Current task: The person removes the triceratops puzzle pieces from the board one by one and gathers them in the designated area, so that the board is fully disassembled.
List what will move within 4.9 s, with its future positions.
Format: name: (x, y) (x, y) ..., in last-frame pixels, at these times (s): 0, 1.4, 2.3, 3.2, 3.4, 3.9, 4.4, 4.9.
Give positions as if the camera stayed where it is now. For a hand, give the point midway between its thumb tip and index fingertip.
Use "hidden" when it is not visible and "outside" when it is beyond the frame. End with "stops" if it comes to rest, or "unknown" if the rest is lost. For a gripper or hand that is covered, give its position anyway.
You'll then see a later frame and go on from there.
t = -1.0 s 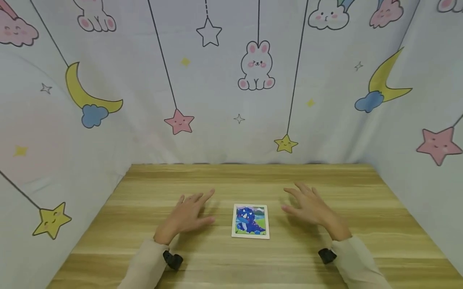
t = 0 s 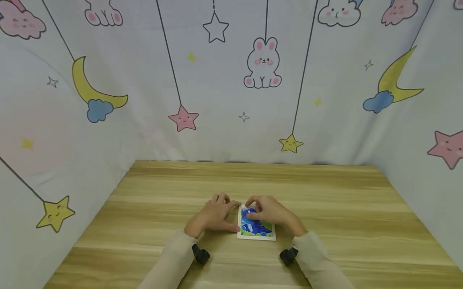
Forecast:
pink and blue corner puzzle piece: (246, 213) (248, 213) (257, 211) (283, 208) stops
right hand: (242, 210) (245, 210) (251, 204) (278, 201) (279, 200) (268, 200) (251, 208) (252, 205)

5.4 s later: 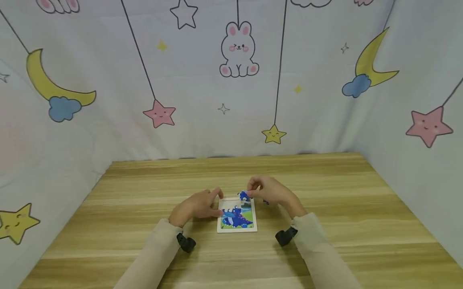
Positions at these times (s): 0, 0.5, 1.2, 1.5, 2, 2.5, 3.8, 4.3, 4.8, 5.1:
blue dinosaur head puzzle piece: (244, 196) (274, 191) (284, 198) stops
mountain and lake puzzle piece: (246, 206) (246, 206) (246, 206) (246, 206) (246, 206) (247, 205) (265, 197) (294, 195) (301, 199) (300, 200)
right hand: (244, 192) (273, 187) (281, 193) (275, 191) (249, 200) (243, 205) (262, 190) (287, 188) (289, 188) (264, 187)

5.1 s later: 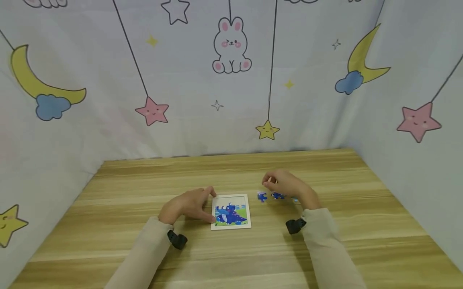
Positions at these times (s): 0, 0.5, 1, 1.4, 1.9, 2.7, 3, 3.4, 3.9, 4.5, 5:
light blue puzzle piece: (221, 212) (221, 212) (221, 211) (221, 210) (222, 211) (262, 210) stops
dark blue four-tab puzzle piece: (231, 211) (231, 211) (231, 211) (231, 211) (231, 211) (231, 211) (231, 211) (231, 211) (230, 210) (235, 206) (268, 207)
right hand: (259, 184) (220, 208) (219, 210) (220, 205) (219, 209) (257, 204) (260, 203) (245, 203) (226, 210) (232, 199) (264, 198)

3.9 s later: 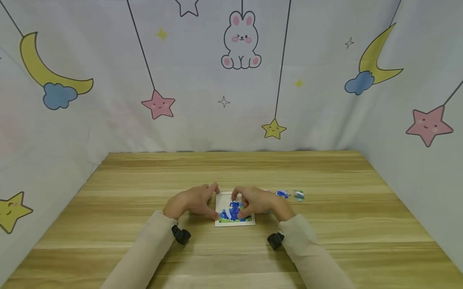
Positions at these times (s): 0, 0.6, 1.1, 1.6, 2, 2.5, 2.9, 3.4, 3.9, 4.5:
dark blue four-tab puzzle piece: (234, 207) (240, 204) (273, 206) (285, 209) stops
green and light blue puzzle piece: (245, 209) (245, 209) (245, 209) (245, 209) (245, 209) (245, 209) (244, 207) (246, 206) (274, 200) (302, 207)
right hand: (231, 207) (236, 196) (269, 196) (280, 200) (265, 198) (242, 206) (238, 207) (242, 200) (271, 193) (295, 201)

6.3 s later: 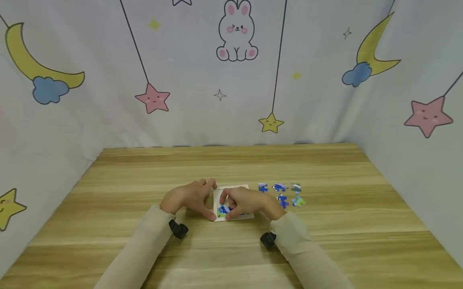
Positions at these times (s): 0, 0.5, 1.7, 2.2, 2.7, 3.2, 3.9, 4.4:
green and blue dinosaur foot puzzle piece: (222, 211) (223, 210) (244, 199) (271, 215) stops
dark blue dinosaur body puzzle piece: (233, 211) (233, 211) (233, 211) (233, 211) (233, 211) (232, 209) (240, 206) (274, 203)
right hand: (220, 209) (224, 205) (242, 194) (264, 206) (256, 202) (233, 207) (240, 203) (273, 200)

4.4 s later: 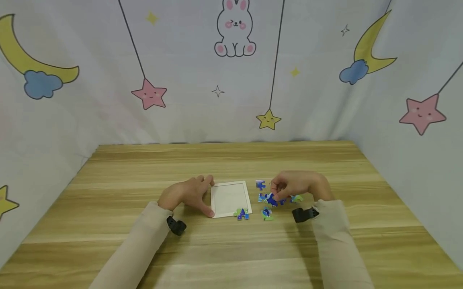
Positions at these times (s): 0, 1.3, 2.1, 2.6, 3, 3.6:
dark blue dinosaur body puzzle piece: (272, 200) (282, 216) stops
green and blue dinosaur tail puzzle piece: (242, 214) (240, 214) (267, 200) (300, 213) (300, 218) (300, 218)
right hand: (271, 197) (238, 210) (269, 198) (298, 208) (300, 209) (298, 205)

